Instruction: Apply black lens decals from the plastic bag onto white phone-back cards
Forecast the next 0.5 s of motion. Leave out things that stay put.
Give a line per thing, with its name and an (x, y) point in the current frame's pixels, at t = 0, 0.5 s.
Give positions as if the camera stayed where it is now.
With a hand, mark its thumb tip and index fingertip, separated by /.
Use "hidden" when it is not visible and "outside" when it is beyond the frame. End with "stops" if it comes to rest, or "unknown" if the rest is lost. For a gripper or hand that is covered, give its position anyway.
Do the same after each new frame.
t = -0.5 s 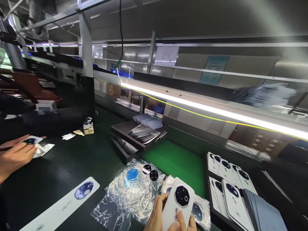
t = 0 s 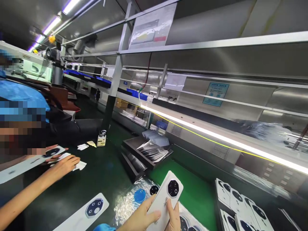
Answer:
white phone-back card: (165, 201) (165, 187)
left hand: (162, 213)/(165, 198) (155, 207)/(155, 176)
right hand: (168, 199)/(166, 193) (163, 184)/(163, 179)

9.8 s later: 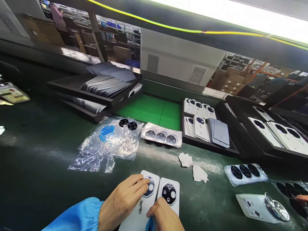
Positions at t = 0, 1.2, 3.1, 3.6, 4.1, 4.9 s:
blue protective film: (151, 224) hidden (144, 213) (110, 129) hidden hidden
left hand: (145, 190)/(149, 187) (147, 171)/(153, 179) (142, 220)/(144, 212) (106, 132)/(107, 138) (133, 128)/(134, 120) (135, 127)/(137, 118)
right hand: (153, 210)/(146, 215) (143, 210)/(142, 217) unknown

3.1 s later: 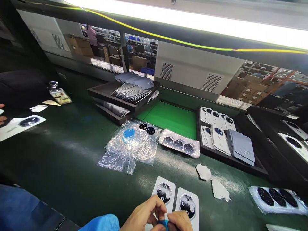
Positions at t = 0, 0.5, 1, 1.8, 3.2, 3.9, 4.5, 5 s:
black lens decal: (151, 131) (151, 131) (151, 131) (151, 130) (160, 127) (192, 194) (185, 206) (179, 216)
blue protective film: (164, 224) (132, 134) hidden hidden hidden hidden hidden hidden
left hand: outside/(164, 222) (129, 136)/(129, 141) (151, 134)/(152, 126) (153, 133)/(155, 125) (148, 126)/(149, 121) (151, 208)/(161, 175) (150, 207)/(166, 176) (150, 208)/(164, 175)

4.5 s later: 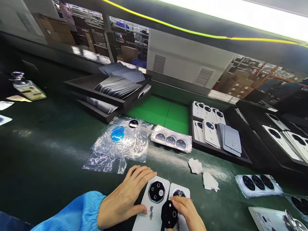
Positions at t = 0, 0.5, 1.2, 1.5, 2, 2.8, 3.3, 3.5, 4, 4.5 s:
black lens decal: (177, 201) (171, 211) (171, 206) (172, 205) (172, 204) (172, 201) (171, 198) (157, 191) stops
left hand: (142, 205)/(158, 174) (142, 205)/(156, 173) (142, 202)/(153, 171) (142, 203)/(153, 171) (143, 201)/(152, 171) (142, 194)/(149, 188) (141, 193)/(150, 190) (141, 194)/(150, 190) (142, 194)/(150, 190) (145, 195)/(150, 188)

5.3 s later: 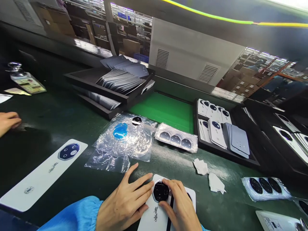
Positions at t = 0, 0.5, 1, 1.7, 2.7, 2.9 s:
left hand: (149, 197)/(155, 191) (149, 198)/(156, 192) (149, 198)/(157, 193) (151, 200)/(160, 195) (147, 199)/(157, 195) (150, 203)/(157, 197)
right hand: (166, 199)/(162, 180) (167, 199)/(160, 180) (166, 198)/(161, 181) (159, 198)/(161, 180) (182, 203)/(170, 191) (174, 211)/(165, 197)

